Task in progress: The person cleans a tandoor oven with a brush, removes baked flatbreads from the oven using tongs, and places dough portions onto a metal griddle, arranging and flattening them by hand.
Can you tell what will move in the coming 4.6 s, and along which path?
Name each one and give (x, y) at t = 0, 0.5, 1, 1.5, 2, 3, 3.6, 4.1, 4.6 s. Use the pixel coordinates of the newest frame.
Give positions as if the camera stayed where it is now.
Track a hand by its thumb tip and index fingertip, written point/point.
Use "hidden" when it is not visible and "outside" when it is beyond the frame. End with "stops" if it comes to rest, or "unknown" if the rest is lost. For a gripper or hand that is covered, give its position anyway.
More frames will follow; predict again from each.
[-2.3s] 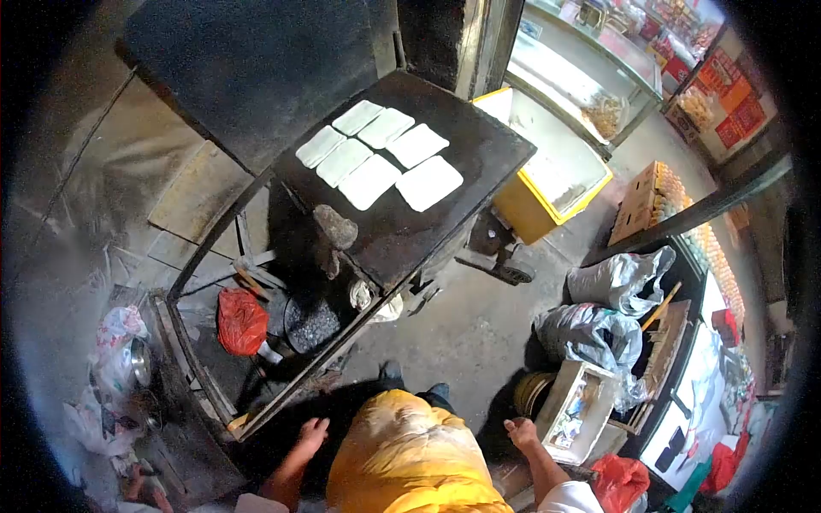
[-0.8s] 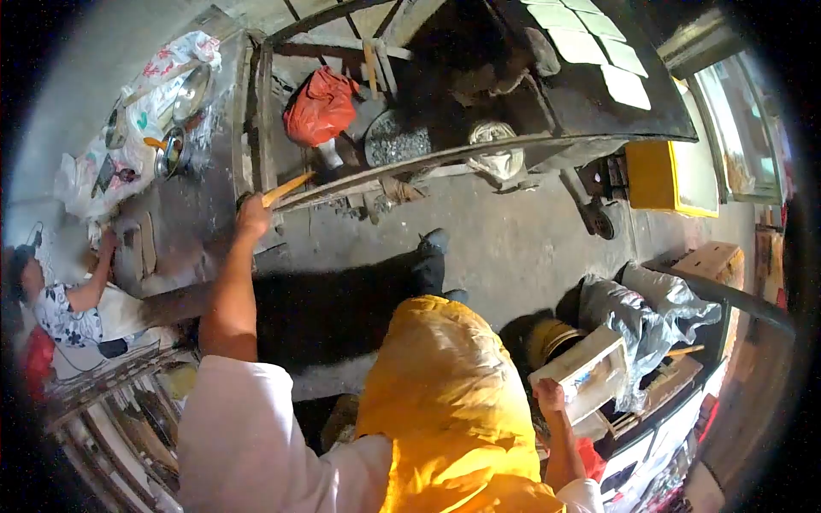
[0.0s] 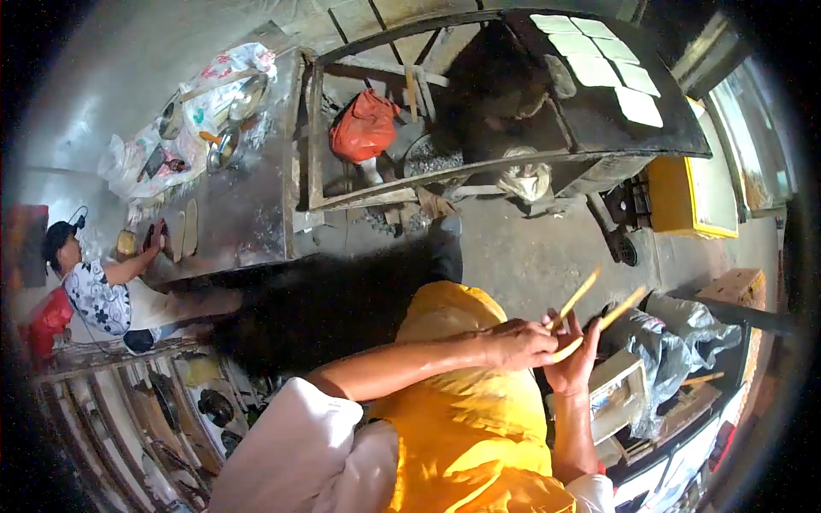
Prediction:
wooden tongs: (584, 317) (590, 332) (549, 315) (579, 267) (575, 170) (536, 135) (610, 122) (675, 108) (691, 151)
black metal griddle plate: (613, 82) (613, 82) (613, 82) (605, 83) (557, 83) (432, 97) (433, 96) (469, 74) (469, 74)
gray rag pad: (559, 76) (559, 76) (560, 75) (550, 75) (463, 86) (331, 121) hidden hidden hidden
left hand: (548, 359)/(543, 354) (475, 127)/(482, 131) (574, 84)/(575, 73) (565, 81)/(560, 74) (480, 87)/(475, 81) (339, 104)/(333, 103) (325, 150)/(303, 145) (450, 278)/(455, 286) (485, 261)/(487, 269)
right hand: (598, 319)/(564, 307) (595, 341)/(568, 348) (540, 320)/(525, 328) (573, 269)/(557, 277) (567, 178)/(571, 194) (537, 155)/(554, 165) (628, 146)/(639, 145) (692, 130)/(695, 122) (695, 166)/(700, 167)

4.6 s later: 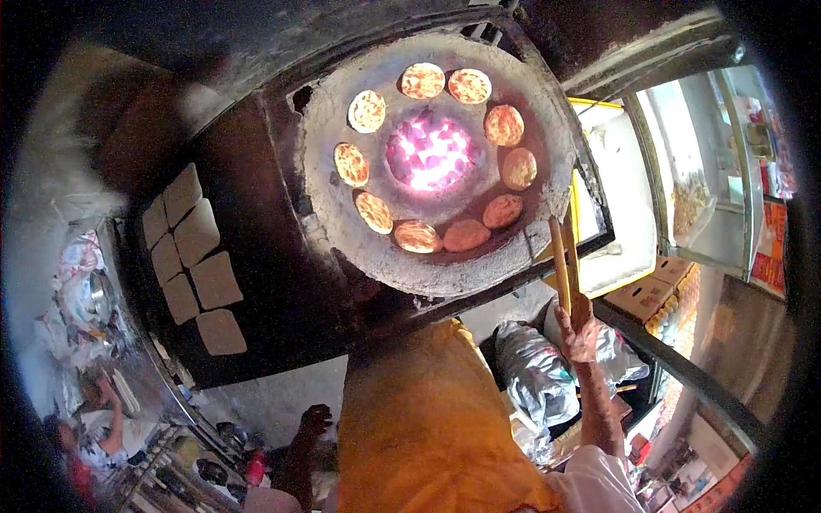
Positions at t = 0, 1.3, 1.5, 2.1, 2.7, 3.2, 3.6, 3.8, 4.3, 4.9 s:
wooden tongs: (566, 267) (584, 236) (550, 261) (565, 262) (629, 263) (727, 197) hidden hidden hidden (335, 350)
black metal griddle plate: (231, 250) (224, 244) (225, 248) (237, 244) (337, 192) (444, 150) stops
left hand: (318, 409)/(325, 407) (166, 332)/(169, 334) (160, 314)/(164, 317) (158, 306)/(163, 309) (203, 275)/(212, 279) (304, 222)/(303, 231) (278, 280)/(273, 275) (284, 325)/(283, 319) (341, 361)/(337, 351) (417, 361)/(409, 317)
right hand: (558, 309)/(573, 296) (580, 278)/(590, 275) (549, 302)/(564, 294) (560, 305)/(573, 299) (604, 298)/(597, 298) (685, 207)/(679, 195) unknown

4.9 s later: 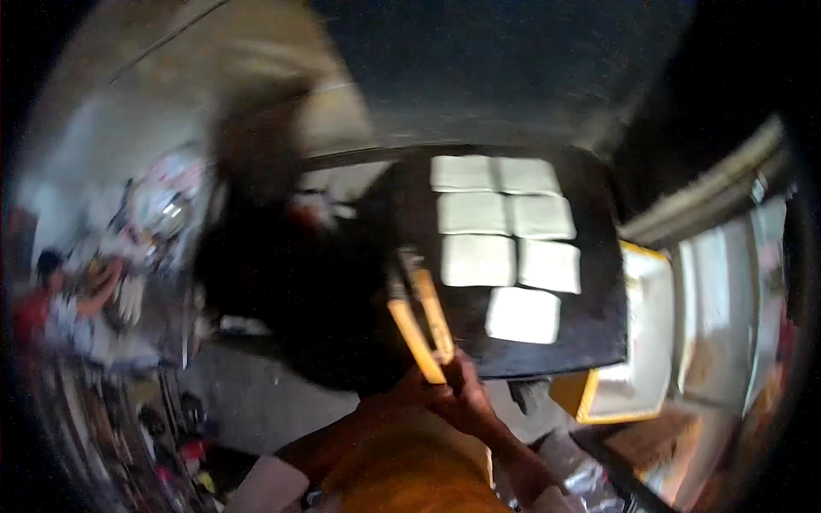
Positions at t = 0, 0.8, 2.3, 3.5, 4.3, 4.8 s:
wooden tongs: (421, 321) (168, 322) (186, 303) stops
rectangular dough piece: (541, 217) (541, 217) (572, 218) (589, 208) stops
rectangular dough piece: (549, 267) (549, 267) (549, 267) (569, 289) (554, 230) (554, 230)
rectangular dough piece: (522, 315) (522, 315) (522, 315) (522, 315) (557, 302) (553, 305)
left hand: (445, 388)/(450, 357) (184, 329)/(179, 326) (559, 242)/(563, 234) (568, 300)/(573, 293) (526, 246)/(524, 232) (468, 257)/(462, 232)
right hand: (436, 385)/(444, 354) (355, 430)/(371, 413) (601, 252)/(570, 239) (610, 292)/(576, 279) (558, 333)/(564, 305) (508, 283)/(513, 277)

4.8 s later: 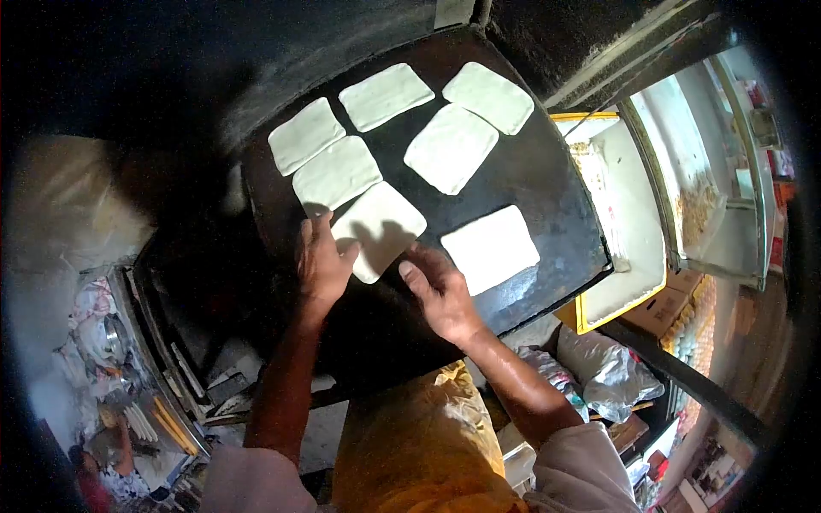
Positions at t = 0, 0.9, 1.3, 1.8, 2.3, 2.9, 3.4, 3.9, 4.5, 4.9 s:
rectangular dough piece: (307, 135) (307, 135) (307, 135) (307, 135) (303, 156) (284, 206) (284, 206) (284, 206) (284, 206) (321, 208)
rectangular dough piece: (386, 96) (386, 96) (386, 96) (386, 96) (386, 96) (360, 102) (292, 154) (301, 140) (302, 152) (309, 147)
rectangular dough piece: (336, 174) (336, 174) (339, 178) (355, 176) (384, 219) (438, 104) (374, 118) (385, 104) stops
rectangular dough piece: (378, 231) (371, 269) (354, 270) stops
rectangular dough piece: (450, 147) (450, 147) (447, 146) (422, 163) (422, 163) (422, 163) (422, 163) (422, 163) (422, 163) (440, 162)
left hand: (352, 244)/(329, 217) (290, 216)/(293, 214) (299, 180)/(283, 177) (328, 199)/(321, 175) (314, 206)/(311, 191) (334, 145)/(341, 132) (274, 167)/(265, 149) (288, 175)/(289, 168) (286, 224)/(287, 208) (337, 219)/(314, 179)
right hand: (404, 272)/(413, 249) (372, 326)/(357, 268) (410, 206)/(431, 160) (376, 171)/(372, 186) (428, 196)/(390, 204) (431, 122)/(425, 103) (376, 177)/(375, 139) (350, 142)/(329, 158) (300, 196)/(292, 137) (419, 211)/(446, 164)

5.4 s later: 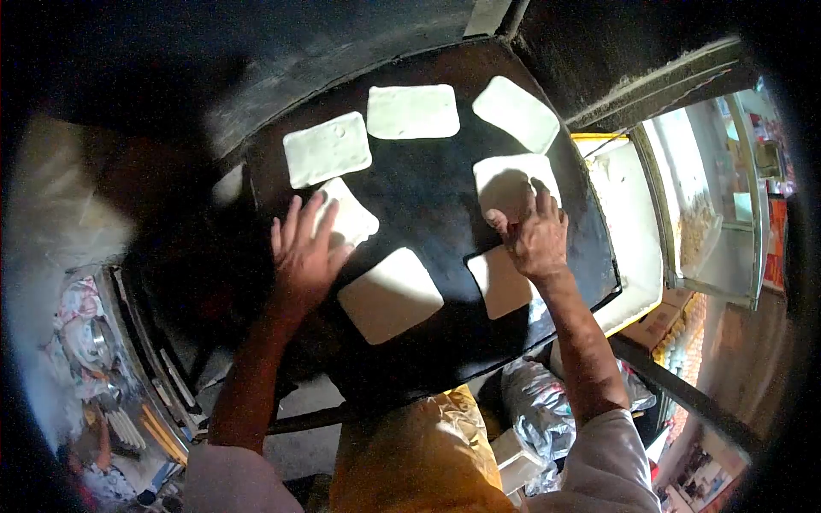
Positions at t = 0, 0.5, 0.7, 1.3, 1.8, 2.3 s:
rectangular dough piece: (390, 295) (396, 304) (398, 310) (398, 310) (387, 301) (388, 320)
rectangular dough piece: (516, 190) (520, 189) (519, 189) (528, 228) stops
rectangular dough piece: (505, 278) (484, 305) (486, 306) (486, 306) (480, 301) (486, 316)
left hand: (347, 245)/(337, 206) (418, 362)/(419, 320) (399, 313)/(385, 269) (376, 295)/(351, 246) (399, 379)/(398, 329) (385, 457)/(371, 453)
right hand: (490, 219)/(528, 186) (498, 310)/(509, 276) (516, 236)/(537, 207) (502, 179)/(523, 147) (438, 361)/(470, 316) (432, 455)/(447, 433)

